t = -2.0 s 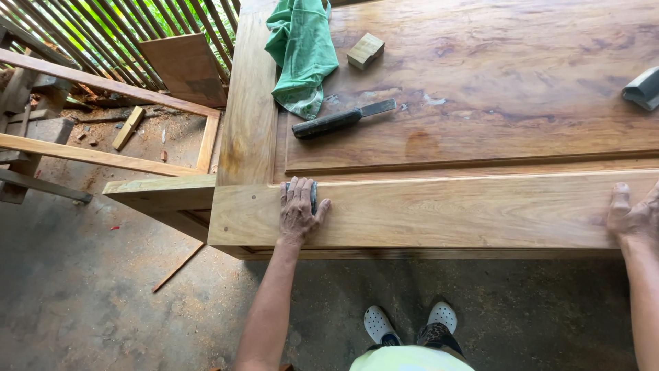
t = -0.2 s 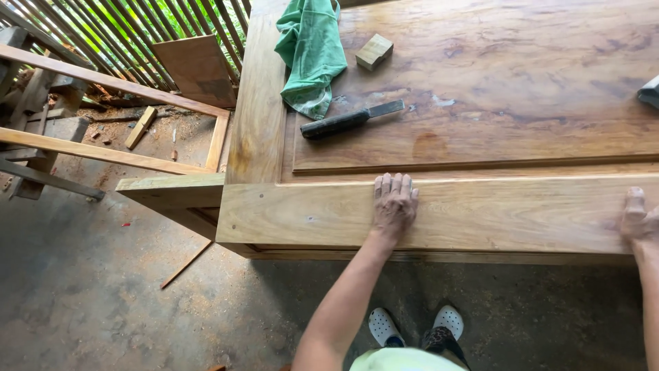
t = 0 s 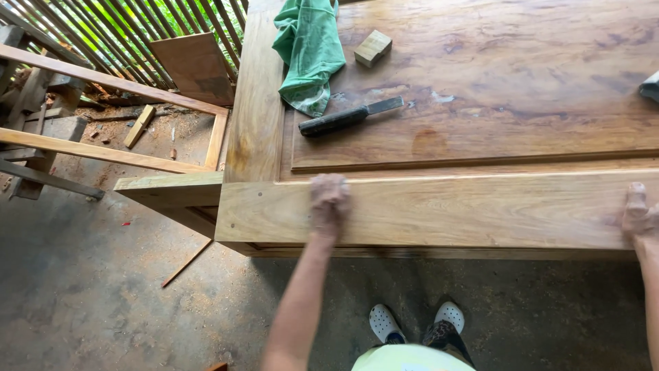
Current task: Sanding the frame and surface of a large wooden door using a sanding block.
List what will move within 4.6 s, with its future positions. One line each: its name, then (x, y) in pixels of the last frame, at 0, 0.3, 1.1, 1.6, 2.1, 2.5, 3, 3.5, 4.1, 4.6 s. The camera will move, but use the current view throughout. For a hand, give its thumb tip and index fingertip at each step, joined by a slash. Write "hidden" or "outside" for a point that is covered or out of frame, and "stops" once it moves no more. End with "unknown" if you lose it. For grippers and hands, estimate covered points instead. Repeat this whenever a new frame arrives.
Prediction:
blue-grey sandpaper sanding block: (317, 200) hidden hidden hidden hidden (595, 187) (427, 189) outside (570, 191) outside
left hand: (348, 188)/(341, 186) (358, 192)/(358, 188) (417, 183)/(410, 186) (619, 192)/(617, 193) (480, 188)/(471, 180) (630, 188)/(622, 187) (449, 193)/(443, 181) outside (604, 186)/(593, 177) outside

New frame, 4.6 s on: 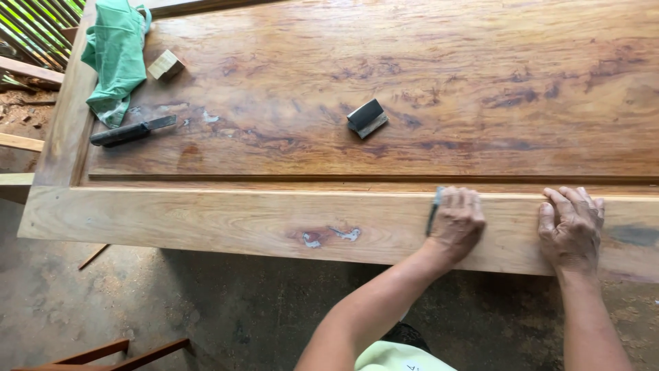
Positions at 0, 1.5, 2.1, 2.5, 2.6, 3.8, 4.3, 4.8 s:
blue-grey sandpaper sanding block: (439, 207) (311, 191) (314, 189) (312, 184) (316, 182) hidden hidden (417, 196)
left hand: (467, 202)/(463, 196) (322, 190)/(310, 180) (324, 187)/(308, 176) (321, 186)/(309, 174) (322, 191)/(315, 178) (310, 191)/(310, 198) (294, 182)/(288, 185) (440, 192)/(443, 204)
right hand: (547, 204)/(549, 190) (539, 212)/(551, 189) (534, 200)/(549, 184) (534, 196)/(545, 183) (539, 197)/(549, 183) (533, 203)/(544, 187) unknown

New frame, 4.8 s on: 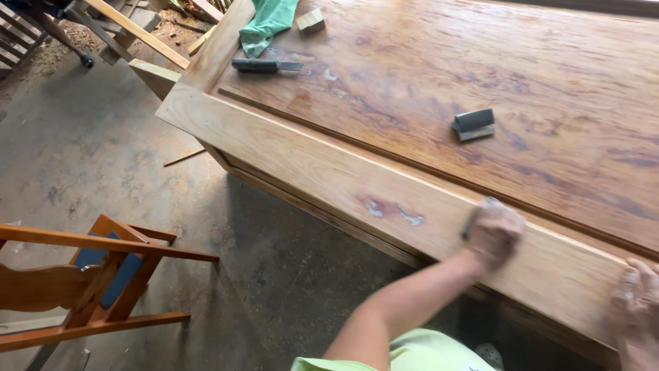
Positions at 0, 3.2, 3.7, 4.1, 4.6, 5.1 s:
blue-grey sandpaper sanding block: (482, 214) (454, 213) (521, 233) (568, 256) outside outside
left hand: (508, 220)/(506, 231) (493, 217)/(482, 225) (543, 245)/(539, 243) (608, 261)/(610, 265) outside outside

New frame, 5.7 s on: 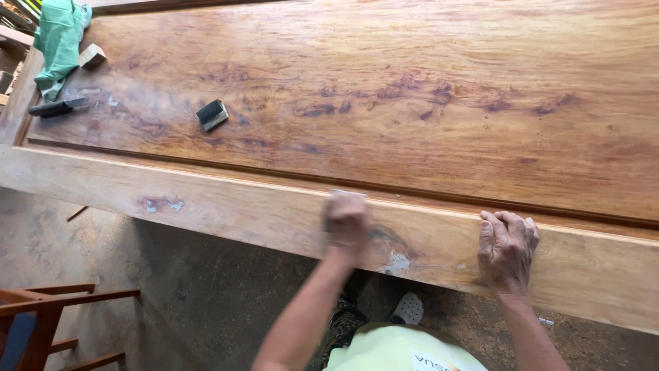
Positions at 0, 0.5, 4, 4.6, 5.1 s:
blue-grey sandpaper sanding block: (337, 204) (288, 194) (402, 213) (421, 223) (474, 224)
left hand: (361, 198)/(362, 209) (311, 187)/(310, 197) (432, 219)/(426, 214) (442, 213)/(431, 226) (500, 230)/(500, 231)
right hand: (487, 222)/(485, 214) (490, 224)/(488, 216) (573, 247)/(571, 228) (572, 245)/(573, 227) (550, 243)/(552, 228)

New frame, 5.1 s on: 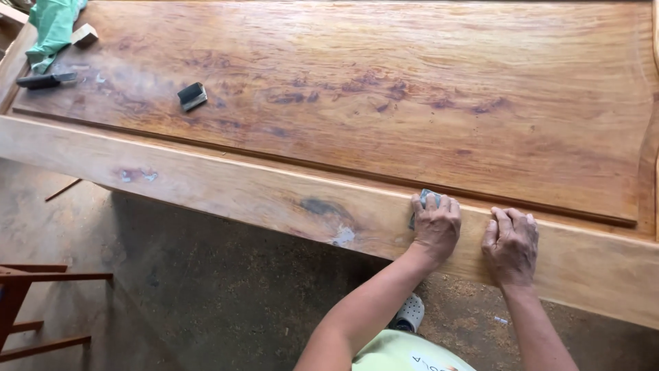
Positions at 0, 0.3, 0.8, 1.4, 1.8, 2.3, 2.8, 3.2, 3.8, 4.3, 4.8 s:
blue-grey sandpaper sanding block: (425, 203) (320, 187) (431, 214) (413, 212) (415, 214) (564, 223) (499, 217) (451, 209) (497, 223) (490, 227) (440, 219)
left hand: (448, 208)/(447, 209) (350, 185)/(350, 186) (452, 220)/(454, 221) (439, 212)/(442, 213) (441, 214)/(445, 217) (587, 226)/(584, 226) (506, 206)/(516, 209) (474, 206)/(468, 209) (521, 228)/(528, 228) (522, 221)/(520, 228) (469, 211)/(469, 216)
right hand: (493, 223)/(496, 210) (496, 224)/(497, 210) (505, 226)/(502, 211) (514, 231)/(511, 215) (585, 240)/(581, 226) (627, 237)/(620, 223) (607, 236)/(602, 228) (606, 239)/(600, 231) (606, 241)/(602, 234) (610, 242)/(606, 234) (617, 239)/(611, 232)

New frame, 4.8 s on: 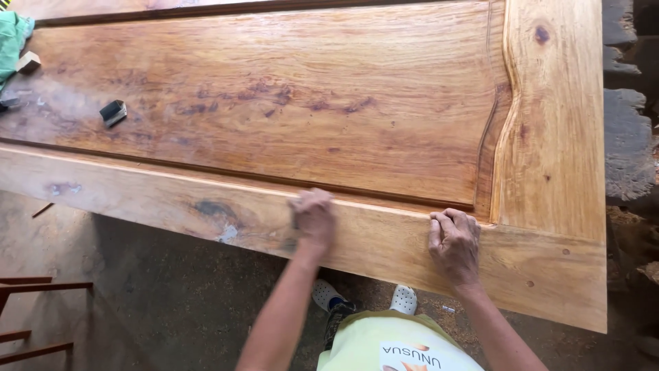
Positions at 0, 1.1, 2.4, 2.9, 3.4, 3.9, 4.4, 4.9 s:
blue-grey sandpaper sanding block: (302, 209) (353, 196) (388, 222) (436, 228) (462, 229) (468, 227) (451, 230) (449, 233)
left hand: (329, 201)/(330, 206) (368, 205)/(371, 204) (415, 221)/(418, 222) (456, 227)/(457, 226) (487, 225)/(486, 221) (496, 225)/(491, 216) (481, 221)/(479, 229) (482, 232)/(483, 232)
right hand: (435, 221)/(433, 216) (478, 204)/(483, 187) (547, 232)/(541, 210) (535, 237)/(531, 214) (540, 237)/(535, 212) stops

